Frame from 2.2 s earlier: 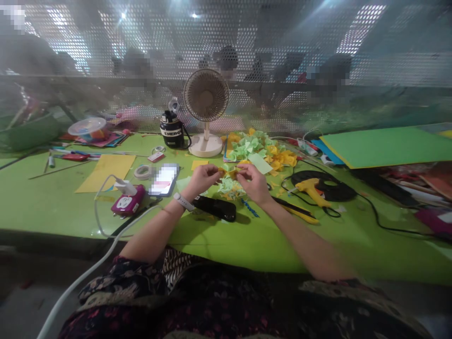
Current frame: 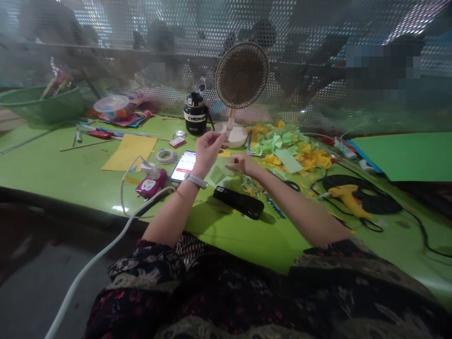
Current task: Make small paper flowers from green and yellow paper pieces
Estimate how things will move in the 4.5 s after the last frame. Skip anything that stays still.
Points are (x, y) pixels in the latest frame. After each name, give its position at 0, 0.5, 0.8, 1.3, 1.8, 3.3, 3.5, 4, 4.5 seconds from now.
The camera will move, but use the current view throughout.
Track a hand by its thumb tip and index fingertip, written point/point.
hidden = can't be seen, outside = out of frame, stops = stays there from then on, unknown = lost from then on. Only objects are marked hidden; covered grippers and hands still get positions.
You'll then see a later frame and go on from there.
small yellow paper square: (225, 153) (225, 153) (225, 153) (220, 157) (226, 149) (256, 169) (248, 164) (242, 170) (241, 174)
small light green paper square: (222, 169) (239, 151) (238, 176) (238, 176) (238, 176) (238, 176) (238, 176) hidden hidden
right hand: (223, 167)/(231, 167) (242, 157)/(247, 160) (242, 163)/(245, 159) (223, 162)/(223, 161) (230, 154)/(229, 155) (266, 160)/(268, 164) (297, 158)/(295, 158) (291, 168)/(290, 168) (290, 162)/(289, 162)

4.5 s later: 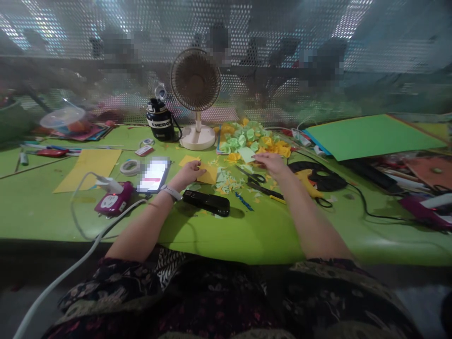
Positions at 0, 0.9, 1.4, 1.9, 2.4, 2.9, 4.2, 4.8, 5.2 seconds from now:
light green paper strip: (247, 154) (209, 156) (230, 160) (230, 166) (230, 171) (231, 174) (232, 173) (233, 171) (233, 166)
left hand: (211, 172)/(206, 168) (209, 153)/(210, 155) (227, 177)/(230, 176) (231, 185)/(231, 166) (234, 183)/(231, 182) (235, 183)/(227, 187) (236, 181)/(220, 186) (237, 186)/(228, 188) (231, 189)/(230, 183)
right hand: (253, 157)/(253, 157) (226, 185)/(216, 180) (238, 162)/(239, 160) (235, 163)/(235, 163) (236, 161)/(237, 162) (237, 161)/(234, 157) (236, 161)/(236, 159) (238, 158)/(239, 159) (244, 154)/(244, 153)

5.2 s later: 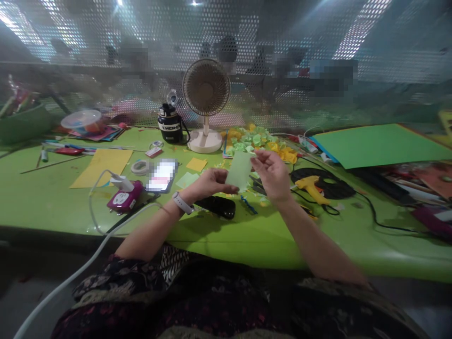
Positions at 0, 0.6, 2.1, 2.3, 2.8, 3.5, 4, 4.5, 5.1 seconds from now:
light green paper strip: (240, 169) (236, 158) (216, 156) (216, 159) (217, 159) (199, 147) (201, 148) (201, 148) (209, 148)
black-handled scissors: (258, 186) (258, 186) (258, 186) (258, 181) (257, 180) (221, 181) (221, 179) (220, 180) (228, 171)
left hand: (238, 192)/(236, 186) (233, 177)/(229, 169) (220, 157)/(216, 160) (222, 158)/(216, 164) (222, 160)/(219, 163) (199, 149)/(200, 147) (202, 151)/(203, 146) (202, 150)/(203, 147) (209, 154)/(209, 152)
right hand: (251, 158)/(251, 157) (231, 173)/(239, 180) (260, 178)/(262, 180) (264, 188)/(267, 188) (265, 186)/(266, 182) (242, 184)/(236, 192) (240, 179)/(235, 187) (238, 180)/(233, 191) (247, 170)/(239, 178)

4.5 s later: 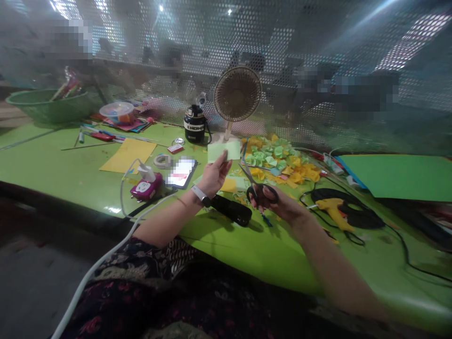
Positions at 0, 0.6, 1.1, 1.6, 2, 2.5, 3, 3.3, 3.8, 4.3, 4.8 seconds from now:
light green paper strip: (224, 151) (232, 152) (239, 157) (238, 156) (238, 155) (243, 159) (242, 159) (244, 161) (246, 162) (242, 167) (243, 166)
black-handled scissors: (256, 186) (264, 179) (272, 179) (271, 177) (270, 177) (273, 178) (274, 179) (275, 178) (279, 179) (283, 183) (285, 193)
left hand: (225, 153)/(226, 151) (231, 158)/(232, 156) (239, 158)/(234, 159) (236, 158)/(231, 157) (236, 157)/(232, 156) (240, 162)/(237, 161) (239, 162)/(235, 160) (241, 164)/(237, 163) (244, 164)/(238, 164) (245, 166)/(237, 162) (247, 166)/(242, 170)
right hand: (262, 189)/(252, 198) (272, 180)/(260, 187) (279, 179)/(263, 188) (276, 177)/(265, 187) (275, 178)/(265, 190) (278, 177)/(264, 186) (276, 178)/(265, 190) (279, 178)/(265, 188) (278, 178)/(266, 188) (280, 188)/(288, 191) (283, 196)/(291, 196)

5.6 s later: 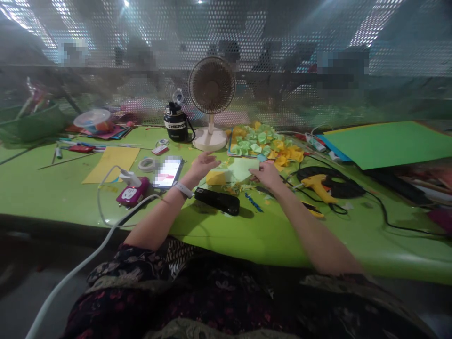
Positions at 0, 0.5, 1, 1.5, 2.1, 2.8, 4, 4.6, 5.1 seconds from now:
light green paper strip: (244, 169) (233, 160) (234, 165) (237, 166) (237, 166) (239, 170) (239, 171) (239, 172) (227, 160)
black-handled scissors: (282, 183) (282, 183) (282, 183) (282, 183) (282, 183) hidden hidden hidden (272, 175)
left hand: (222, 163)/(216, 153) (228, 154)/(226, 159) (233, 165)/(231, 169) (240, 174)/(239, 173) (238, 172)/(241, 173) (239, 173)/(241, 175) (238, 170)/(232, 175) (240, 172)/(233, 177) (232, 163)/(225, 166)
right hand: (245, 168)/(254, 171) (236, 168)/(237, 173) (239, 175)/(240, 174) (238, 169)/(247, 174) (237, 171)/(246, 175) (244, 163)/(248, 166) (241, 168)/(244, 177) (241, 167)/(246, 179) (275, 181)/(280, 182)

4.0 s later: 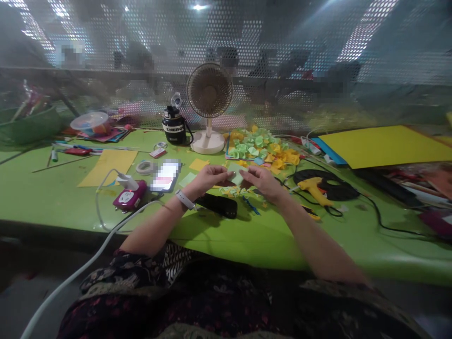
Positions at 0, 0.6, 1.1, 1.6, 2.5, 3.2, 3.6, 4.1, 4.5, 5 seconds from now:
light green paper strip: (237, 174) (237, 176) (224, 163) (225, 160) (213, 146) (219, 151) (222, 152) (222, 153) (222, 152) (225, 156)
black-handled scissors: hidden hidden (269, 179) (274, 179) (241, 175) (244, 172) stops
left hand: (236, 173)/(229, 178) (238, 175)/(230, 180) (230, 166)/(222, 169) (223, 162)/(219, 164) (211, 154)/(213, 151) (219, 159)/(215, 159) (223, 160)/(216, 162) (223, 161)/(217, 162) (223, 160)/(216, 162) (226, 164)/(221, 167)
right hand: (238, 172)/(241, 180) (239, 171)/(243, 183) (272, 184)/(276, 185) (277, 186)/(281, 186) (250, 175)/(243, 185) (254, 171)/(244, 179) (254, 168)/(244, 178) stops

